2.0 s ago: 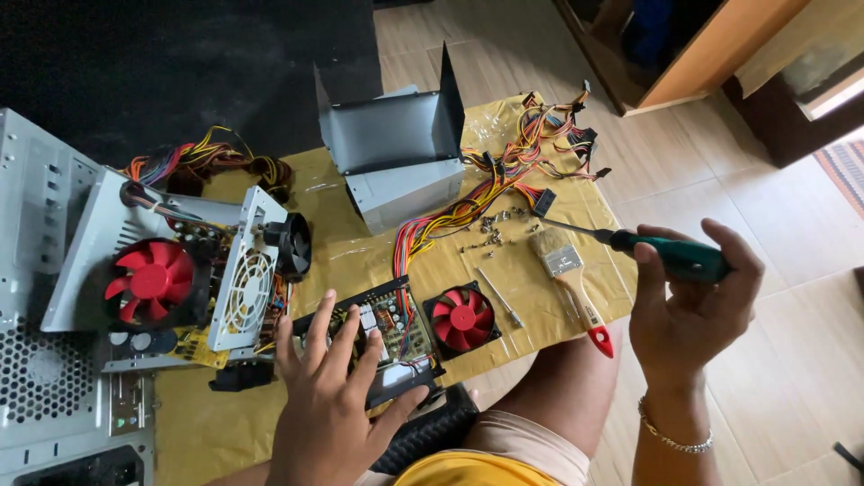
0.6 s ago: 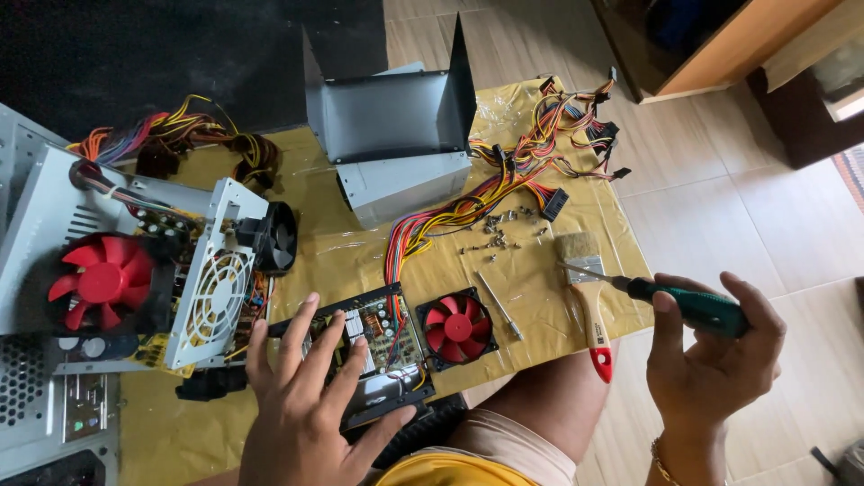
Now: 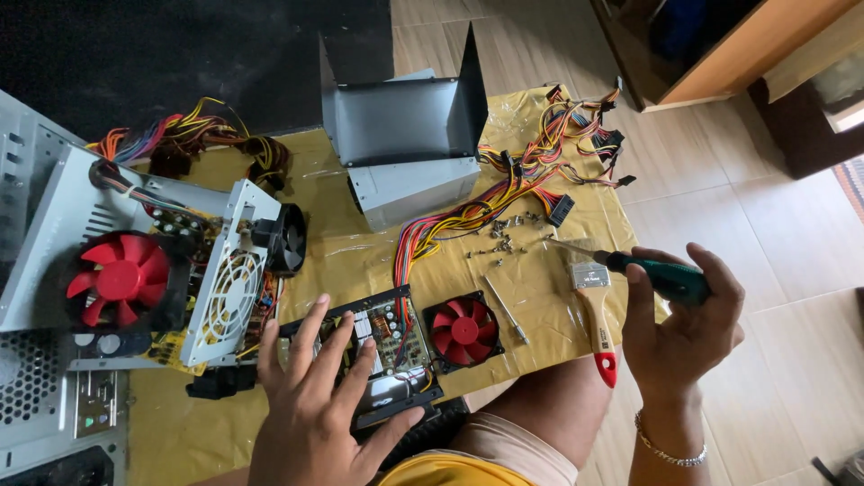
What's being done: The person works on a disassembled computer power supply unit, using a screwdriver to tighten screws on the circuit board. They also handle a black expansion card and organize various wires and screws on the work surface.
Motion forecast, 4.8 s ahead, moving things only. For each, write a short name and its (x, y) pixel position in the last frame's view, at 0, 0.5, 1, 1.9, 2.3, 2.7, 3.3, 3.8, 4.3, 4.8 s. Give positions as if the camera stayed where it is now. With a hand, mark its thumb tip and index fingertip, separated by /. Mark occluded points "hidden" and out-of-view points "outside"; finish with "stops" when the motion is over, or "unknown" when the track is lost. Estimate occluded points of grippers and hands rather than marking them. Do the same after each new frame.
green-handled screwdriver: (632, 266) (647, 290) (649, 310) (674, 323) (686, 326) (681, 330) (613, 389) (554, 405) (554, 407) (541, 408)
small metal screw: hidden (527, 264) (514, 285) (535, 284) hidden hidden hidden (394, 409) stops
left hand: (421, 413)/(375, 353) (419, 414)/(377, 361) (489, 324)/(491, 308) (495, 247)/(502, 279) (526, 245)/(504, 277) (532, 246)/(512, 276) (418, 424)/(407, 414) (395, 419)/(388, 405) (400, 415)/(391, 399) (402, 417)/(397, 402)
right hand: (638, 265)/(693, 252) (665, 289)/(729, 279) (682, 313)/(742, 298) (708, 326)/(768, 314) (715, 331)/(775, 320) (706, 335)/(764, 322) (675, 396)/(720, 348) (600, 416)/(658, 374) (601, 424)/(660, 377) (574, 427)/(677, 365)

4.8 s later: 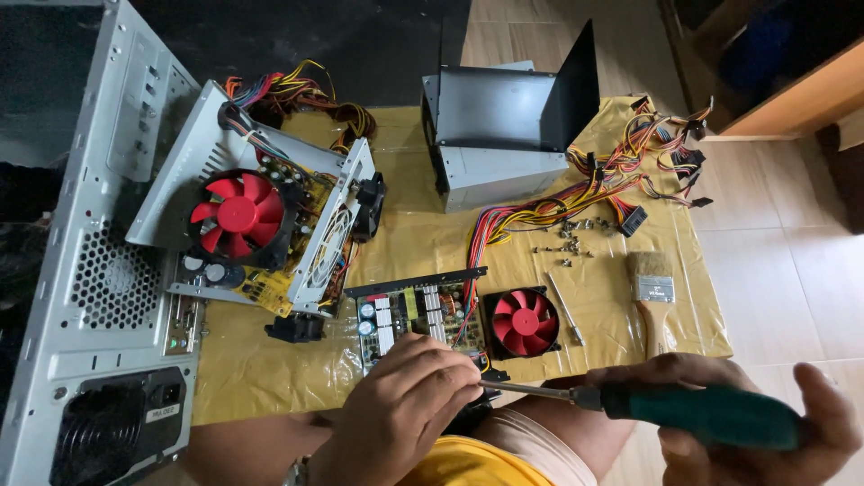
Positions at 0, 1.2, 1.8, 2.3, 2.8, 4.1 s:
green-handled screwdriver: (632, 402) (395, 368) (378, 362) (394, 370) (377, 363) (418, 364)
small metal screw: (479, 382) hidden (289, 366) hidden hidden hidden
left hand: (484, 388)/(480, 374) (359, 396)/(337, 375) (359, 391)/(338, 385) (375, 407)/(330, 339) (362, 390)/(332, 368) (314, 399)/(324, 355)
right hand: (668, 426)/(795, 381) (413, 380)/(455, 331) (403, 374)/(425, 320) (422, 376)/(442, 338) (407, 373)/(419, 336) (448, 371)/(507, 321)

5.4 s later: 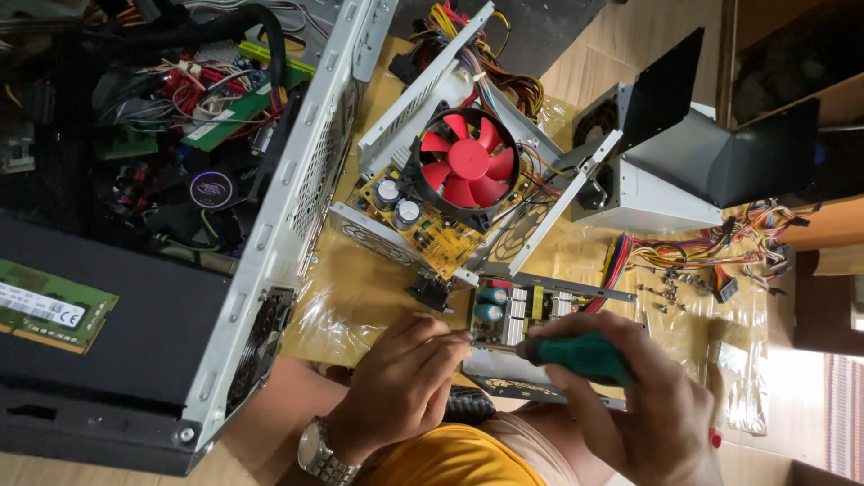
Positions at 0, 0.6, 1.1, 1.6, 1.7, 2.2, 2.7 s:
green-handled screwdriver: (553, 351) (545, 351) (552, 367) (557, 368) (558, 359) (558, 351) (577, 335)
left hand: (450, 358)/(467, 350) (449, 358)/(474, 354) (559, 394)/(562, 343) (548, 381)/(558, 337) (536, 379)/(547, 325) (539, 365)/(553, 317) (566, 368)/(561, 309)
right hand: (552, 367)/(572, 324) (544, 372)/(587, 316) (558, 410)/(577, 343) (559, 423)/(582, 355) (573, 421)/(593, 360) (577, 404)/(585, 344) (584, 376)/(615, 301)

